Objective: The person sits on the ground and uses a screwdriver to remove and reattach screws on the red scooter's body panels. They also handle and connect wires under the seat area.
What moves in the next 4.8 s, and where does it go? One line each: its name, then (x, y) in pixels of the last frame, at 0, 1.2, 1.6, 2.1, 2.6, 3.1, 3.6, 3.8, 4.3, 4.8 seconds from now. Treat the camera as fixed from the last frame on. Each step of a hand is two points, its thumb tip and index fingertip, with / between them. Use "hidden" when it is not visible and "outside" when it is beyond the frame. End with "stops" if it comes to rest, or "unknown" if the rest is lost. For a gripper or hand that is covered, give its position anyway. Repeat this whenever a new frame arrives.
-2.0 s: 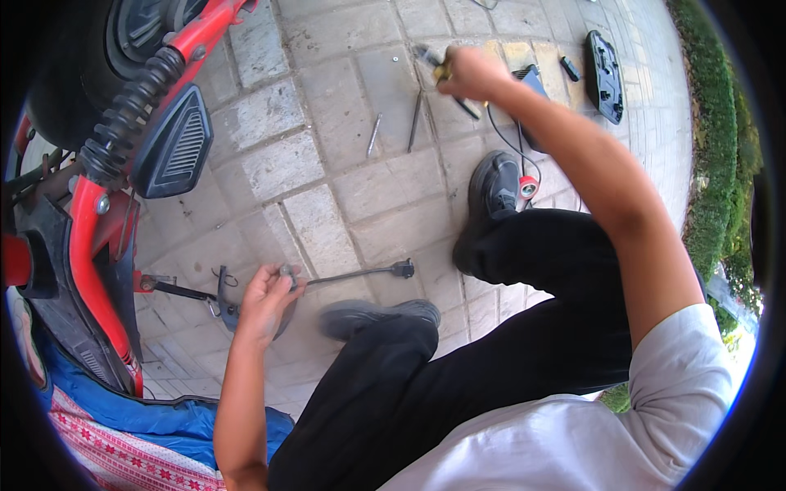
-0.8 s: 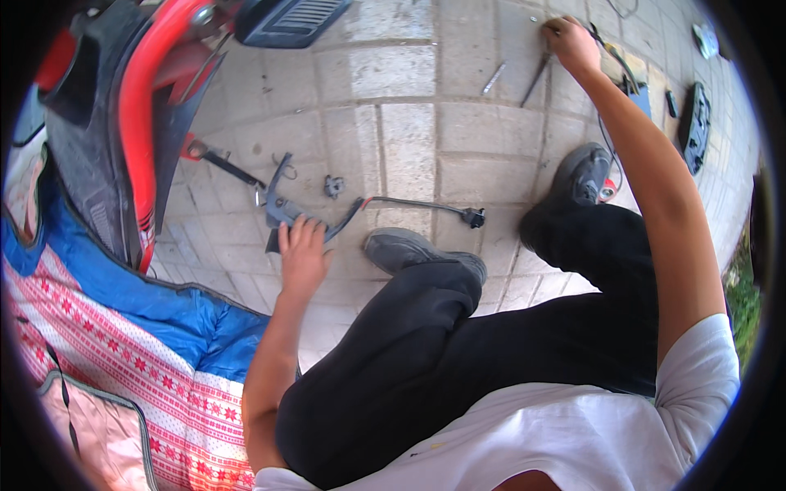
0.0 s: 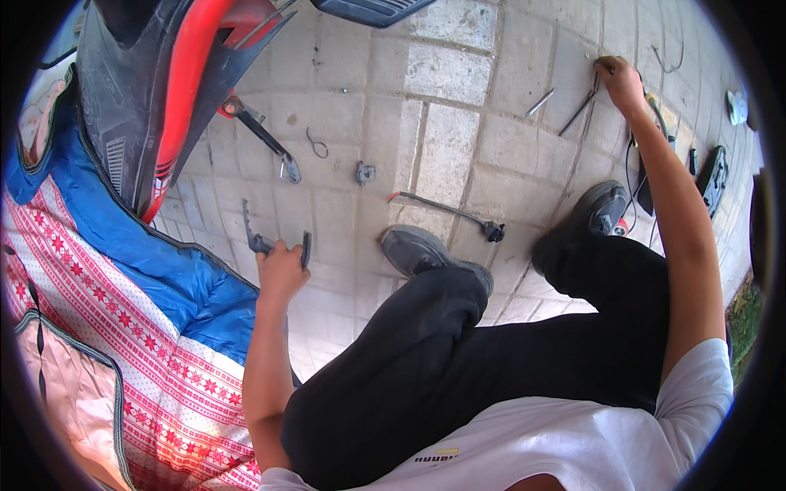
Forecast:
dark grey plastic cover panel: (273, 247) (310, 221) stops
black cable with plug: (451, 210) (448, 208) (460, 190) (499, 182) stops
left hand: (302, 270)/(298, 256) (343, 99)/(338, 89) (273, 179)/(270, 175) (281, 203)/(278, 198) (419, 301)/(406, 283) (450, 314)/(444, 309) (447, 265)/(447, 263) (446, 256)/(442, 252) unknown
right hand: (599, 65)/(599, 59) (477, 216)/(474, 206) (497, 209)/(495, 200) (540, 179)/(535, 163) (504, 134)/(493, 118) (537, 167)/(533, 152) (573, 189)/(553, 175) (577, 171)/(565, 148) unknown

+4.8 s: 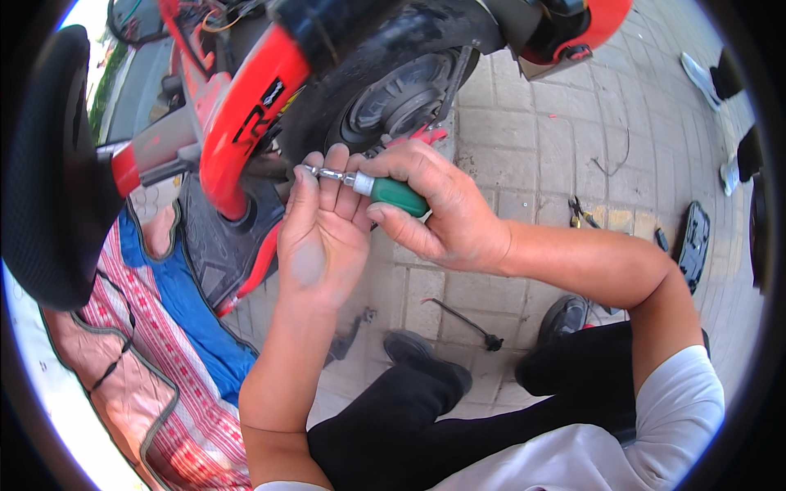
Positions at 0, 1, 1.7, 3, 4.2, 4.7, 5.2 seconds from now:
stubby green screwdriver: (383, 190) (336, 179) (320, 170) (315, 165) (321, 169) (306, 161) (292, 153)
small metal screw: (306, 168) (283, 130) (275, 128) (265, 121) (275, 125) stops
left hand: (288, 177)/(309, 157) (274, 148)/(297, 125) (257, 147)/(291, 118) (251, 138)/(286, 129) (284, 151)/(325, 139) (293, 173)/(326, 156) (284, 169)/(301, 136)
right hand: (379, 219)/(364, 165) (313, 198)/(333, 157) (300, 189)/(314, 151) (316, 161)/(305, 147) (316, 184)/(323, 163) (364, 148)/(308, 226) (545, 213)/(545, 209)

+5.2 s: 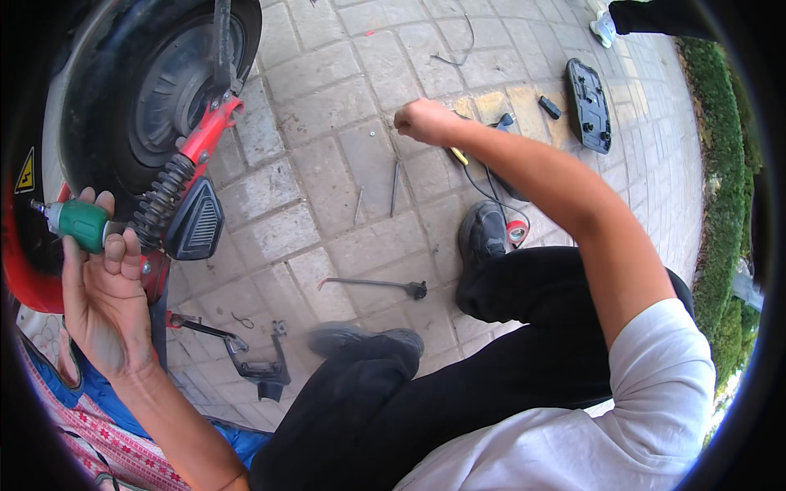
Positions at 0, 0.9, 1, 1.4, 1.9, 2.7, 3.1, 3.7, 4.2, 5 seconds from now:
stubby green screwdriver: (76, 221) (99, 214) (98, 218) (109, 201) (136, 197) (135, 188) (138, 187) (140, 193) (130, 197) (129, 200)
left hand: (71, 243)/(82, 196) (100, 233)/(110, 193) (99, 233)/(111, 196) (110, 216)/(121, 170) (145, 201)/(145, 173) (143, 195)/(146, 162) (145, 194)/(152, 159) (149, 195)/(155, 162) (131, 201)/(144, 179) (138, 199)/(140, 192)
right hand: (400, 132)/(399, 128) (312, 165)/(305, 159) (155, 197)/(144, 194) unknown

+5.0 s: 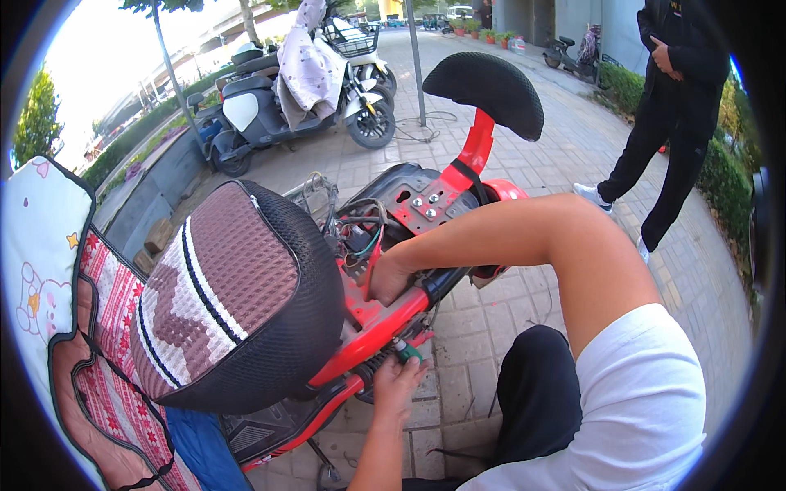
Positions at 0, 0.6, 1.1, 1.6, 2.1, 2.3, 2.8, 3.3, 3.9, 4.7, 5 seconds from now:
left hand: (419, 356)/(411, 353) (419, 354)/(414, 344) (420, 353)/(415, 346) (419, 354)/(413, 348) (416, 353)/(409, 347) (420, 352)/(414, 345) (421, 351)/(417, 342) (422, 348)/(414, 339) (422, 348)/(414, 335) (422, 351)/(413, 347) (423, 350)/(415, 340)

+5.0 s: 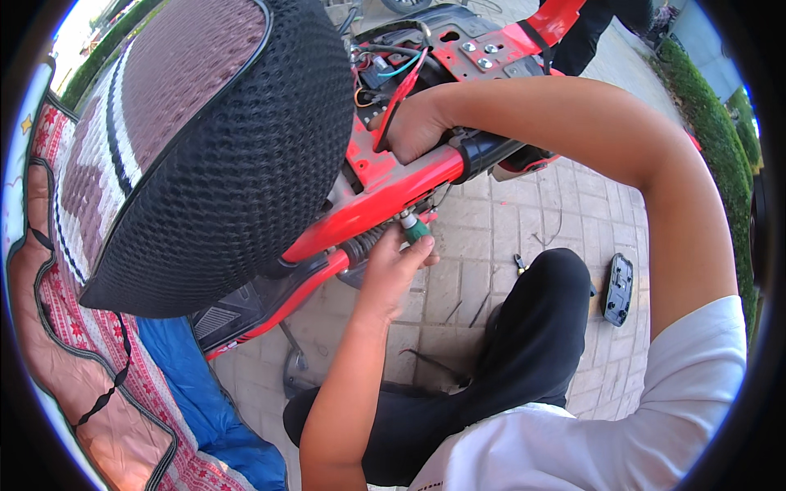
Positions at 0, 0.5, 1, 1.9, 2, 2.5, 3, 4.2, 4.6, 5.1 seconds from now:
stubby green screwdriver: (414, 230) (414, 228) (416, 229) (403, 237) (402, 237) (393, 234) (393, 230) (393, 228) (389, 233) (366, 248)
small metal screw: hidden hidden hidden hidden hidden (371, 194) (379, 195) (390, 196) (381, 197) (345, 215)
left hand: (432, 237)/(423, 221) (432, 233)/(423, 227) (434, 228)/(425, 220) (396, 234)/(399, 226) (388, 226)/(394, 214) (368, 205)/(379, 190) (366, 203)/(376, 189) (362, 201)/(368, 188) (362, 208)/(371, 195) (342, 222)/(346, 203)
right hand: (402, 167)/(378, 163) (420, 162)/(397, 155) (411, 157)/(410, 149) (409, 276)/(420, 235) (401, 270)/(418, 235) (418, 233)/(387, 234) (418, 231)/(393, 235) (419, 225)/(403, 235) (413, 234)/(391, 241) (365, 268)/(371, 244)

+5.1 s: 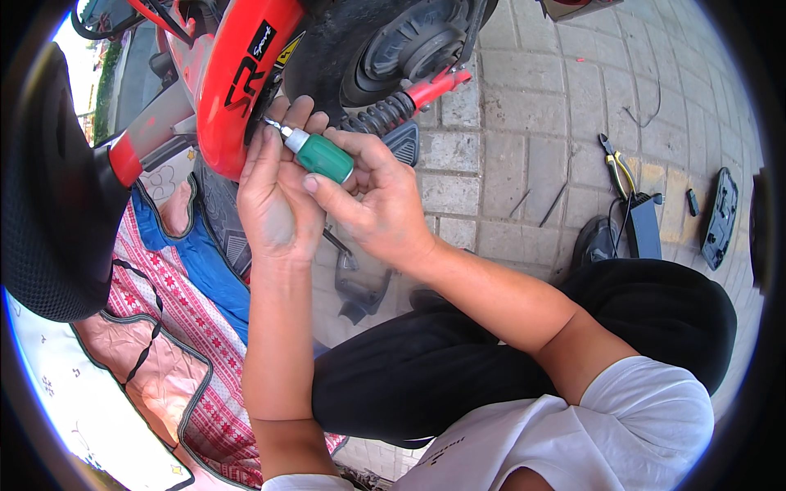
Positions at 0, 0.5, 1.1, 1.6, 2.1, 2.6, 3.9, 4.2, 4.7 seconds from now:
right hand: (309, 183)/(327, 141) (317, 180)/(328, 130) (320, 151)/(314, 149) (329, 149)/(314, 154) (339, 143)/(319, 159) (327, 156)/(314, 159) (342, 143)/(315, 163) (315, 175)/(322, 139) (338, 147)/(318, 170)

